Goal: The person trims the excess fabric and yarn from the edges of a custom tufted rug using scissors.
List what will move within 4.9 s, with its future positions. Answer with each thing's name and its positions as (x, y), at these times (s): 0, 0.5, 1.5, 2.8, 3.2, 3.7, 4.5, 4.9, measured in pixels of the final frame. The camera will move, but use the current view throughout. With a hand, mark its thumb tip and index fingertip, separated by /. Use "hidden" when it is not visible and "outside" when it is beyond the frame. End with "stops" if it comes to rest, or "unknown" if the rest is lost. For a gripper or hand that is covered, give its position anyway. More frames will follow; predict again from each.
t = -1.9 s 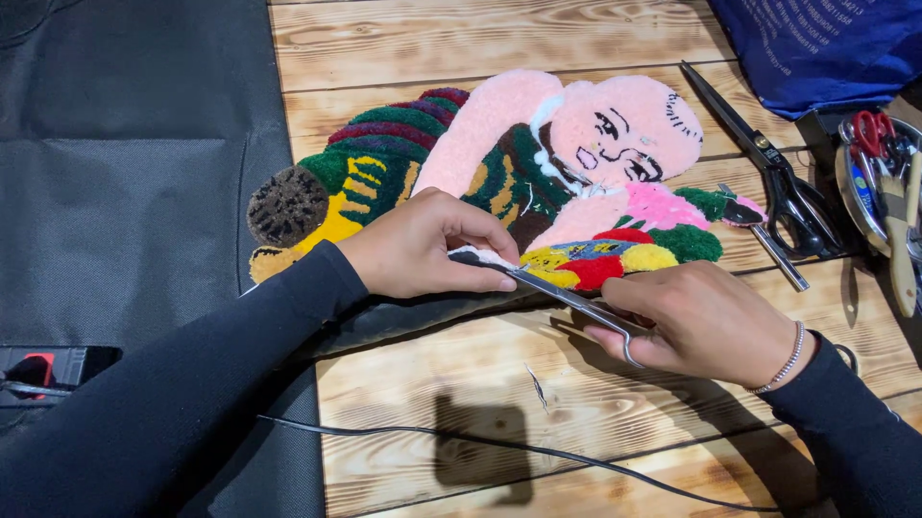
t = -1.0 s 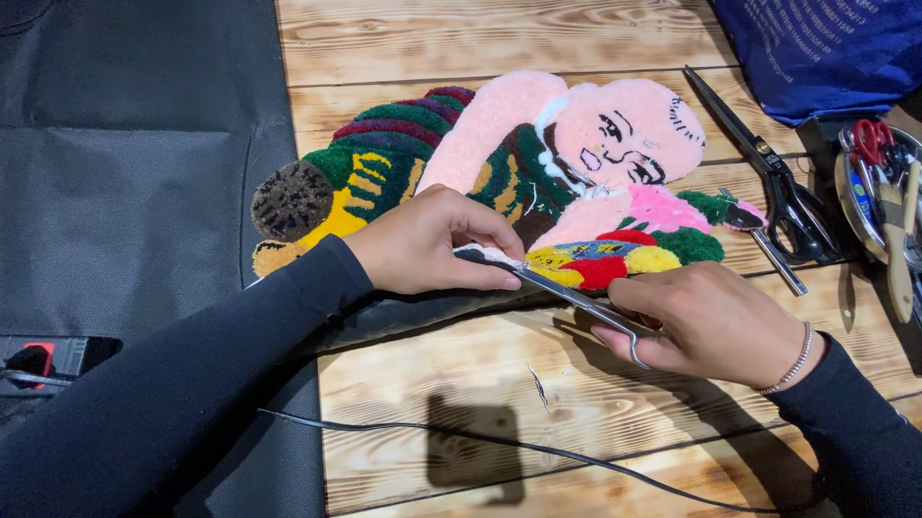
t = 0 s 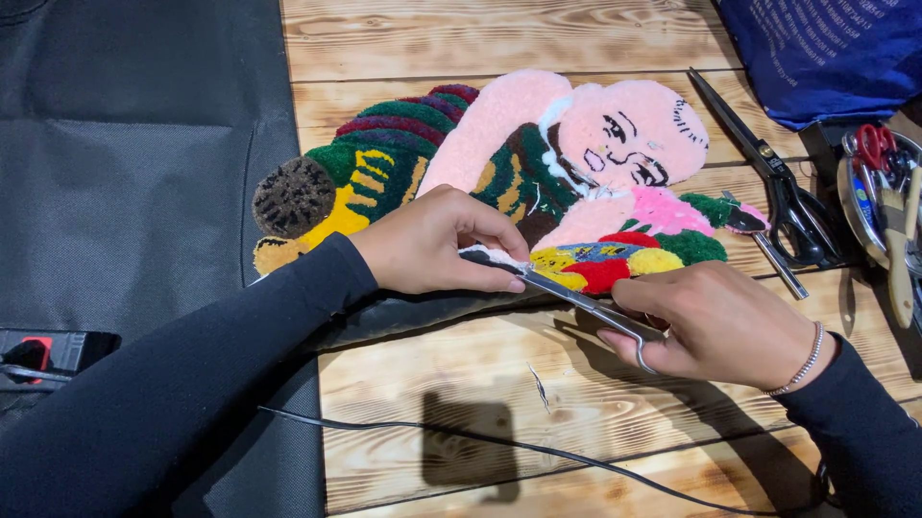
left hand: (514, 289)/(520, 267) (515, 291)/(521, 268) (513, 290)/(530, 249) (518, 299)/(497, 271) (517, 298)/(500, 272) (513, 295)/(505, 267) (513, 294)/(497, 270) (514, 294)/(497, 268)
right hand: (604, 350)/(630, 315) (603, 342)/(631, 314) (615, 346)/(640, 314) (615, 343)/(641, 306) (623, 335)/(636, 299) (619, 330)/(633, 293) (621, 338)/(642, 307) (612, 338)/(629, 300)

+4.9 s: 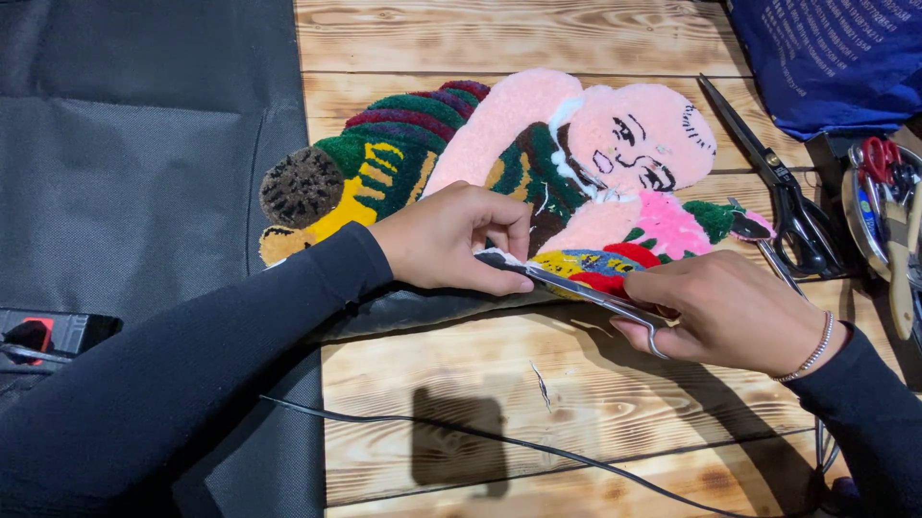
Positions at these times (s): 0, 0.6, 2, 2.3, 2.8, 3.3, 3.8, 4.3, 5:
silver scissors: (596, 296) (595, 297) (620, 282) (621, 286) (634, 301) (605, 307) (600, 299) stops
left hand: (524, 292)/(508, 266) (524, 293)/(510, 266) (529, 296)/(542, 237) (527, 298)/(533, 237) (527, 296)/(534, 246) (524, 292)/(520, 269) stops
right hand: (619, 339)/(638, 302) (615, 339)/(636, 307) (638, 327)/(651, 294) (634, 333)/(654, 300) (670, 354)/(684, 318) (636, 354)/(655, 321) (627, 341)/(648, 309) (625, 342)/(644, 312) (626, 344)/(649, 324)

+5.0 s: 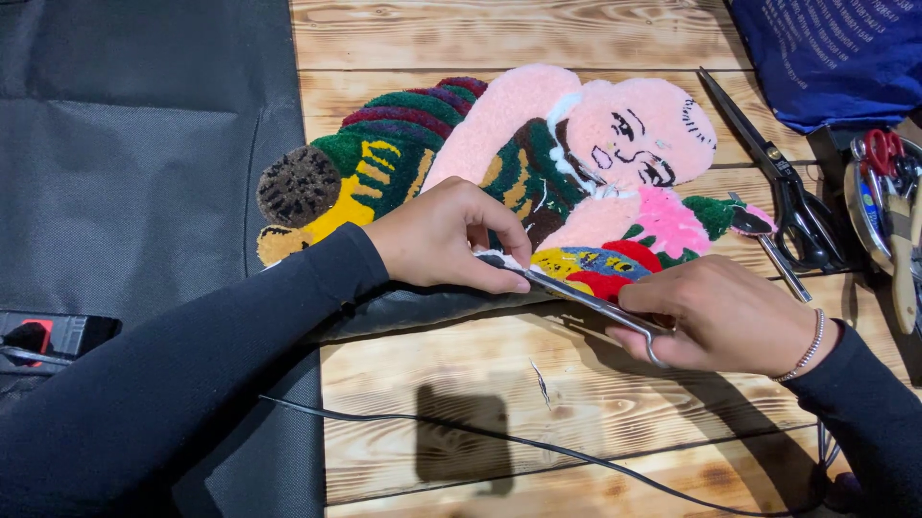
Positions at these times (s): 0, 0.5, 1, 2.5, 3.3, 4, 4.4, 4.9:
silver scissors: (592, 302) (593, 295) (599, 296) (600, 298) (603, 304) (603, 302) (600, 300) (609, 281)
left hand: (517, 291)/(519, 270) (521, 293)/(519, 270) (518, 294)/(520, 270) (519, 303)/(521, 274) (519, 301)/(521, 275) (520, 304)/(522, 278) (520, 304)/(519, 279) (518, 304)/(536, 248)
right hand: (622, 342)/(645, 322) (638, 335)/(631, 313) (629, 336)/(640, 309) (641, 335)/(642, 316) (642, 349)/(655, 327) (642, 346)/(657, 327) (644, 337)/(641, 319) (624, 337)/(648, 312)

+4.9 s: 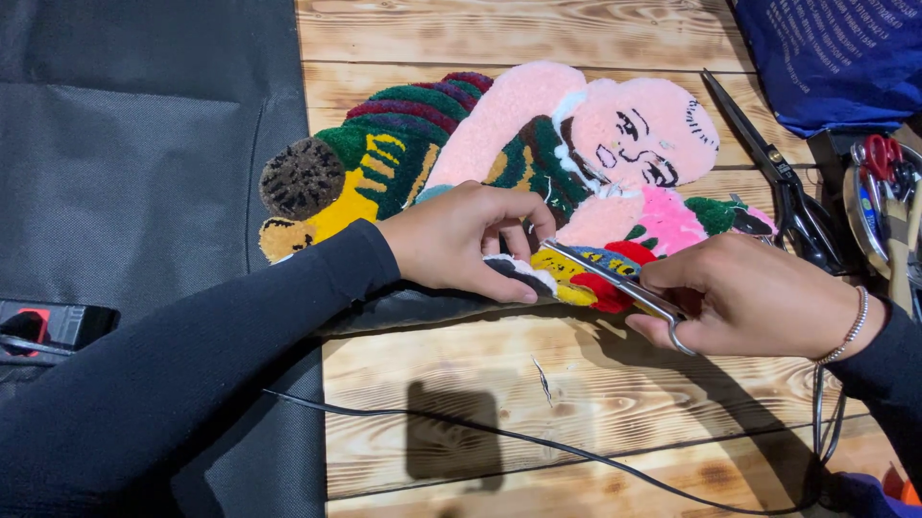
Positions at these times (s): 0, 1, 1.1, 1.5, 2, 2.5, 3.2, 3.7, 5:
colorful tufted rug: (506, 193) (518, 202) stops
silver scissors: (617, 281) (617, 306) (616, 305) (615, 304) (610, 301) (610, 309) (619, 304) (619, 305) (641, 297)
left hand: (526, 301)/(544, 246) (517, 301)/(531, 274) (517, 303)/(530, 279) (517, 303)/(527, 279) (517, 316)/(529, 289) (517, 316)/(542, 277) (516, 314)/(529, 283) (522, 307)/(526, 291) (534, 272)/(547, 258)
right hand: (631, 336)/(654, 312) (653, 362)/(648, 300) (651, 357)/(650, 297) (667, 352)/(651, 292) (660, 343)/(641, 296) (650, 363)/(653, 329) (654, 360)/(642, 319) (656, 357)/(654, 322) (656, 365)/(686, 327)

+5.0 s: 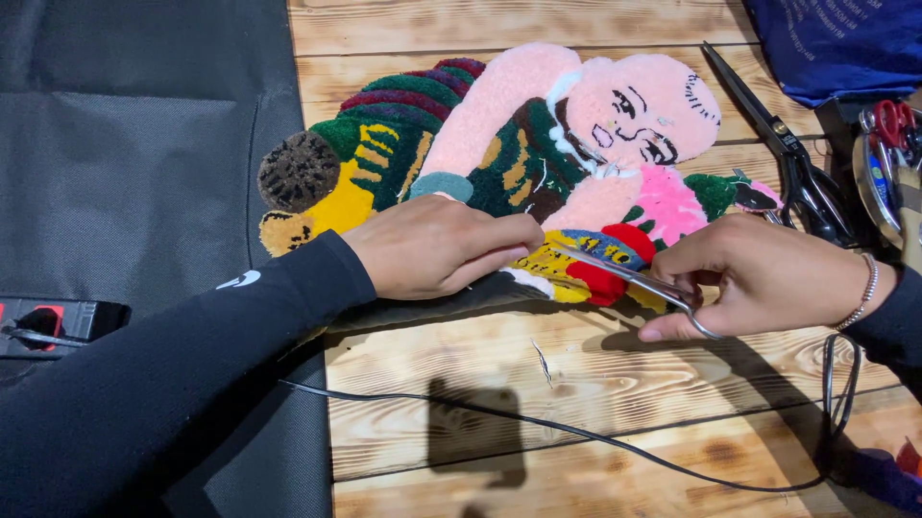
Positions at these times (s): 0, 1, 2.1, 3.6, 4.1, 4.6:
silver scissors: (634, 279) (597, 337) (569, 350) (533, 324) (534, 347) (547, 393)
left hand: (519, 259)/(533, 244) (506, 302)/(516, 282) (505, 286)/(513, 274) (491, 278)/(505, 254) (487, 320)/(493, 289) (494, 339)/(508, 302)
right hand: (650, 348)/(680, 308) (618, 408)/(688, 387) (572, 418)/(623, 410) (520, 370)/(557, 384) (525, 385)/(569, 391) (538, 453)/(566, 440)

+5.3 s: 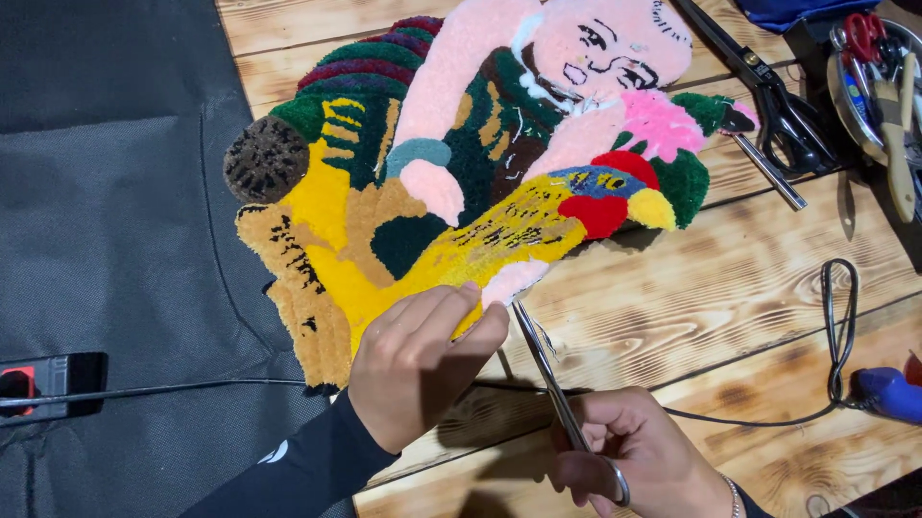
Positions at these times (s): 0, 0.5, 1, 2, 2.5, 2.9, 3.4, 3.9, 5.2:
silver scissors: (555, 391) (550, 393) (546, 394) (530, 392) (527, 394) (528, 389) (531, 386) (534, 391) (569, 137)
left hand: (483, 332)/(492, 312) (488, 326)/(500, 308) (487, 328)/(501, 306) (476, 324)/(499, 303) (475, 326)/(501, 304) (485, 320)/(494, 300) (481, 322)/(498, 302) (486, 314)/(493, 295) (474, 269)/(467, 239)
right hand: (554, 472)/(573, 476) (547, 454)/(565, 461) (538, 427)/(552, 471) (530, 429)/(532, 468) (510, 433)/(523, 465) (529, 422)/(532, 468) (534, 413)/(538, 463) (528, 442)/(531, 466) (545, 189)/(536, 175)

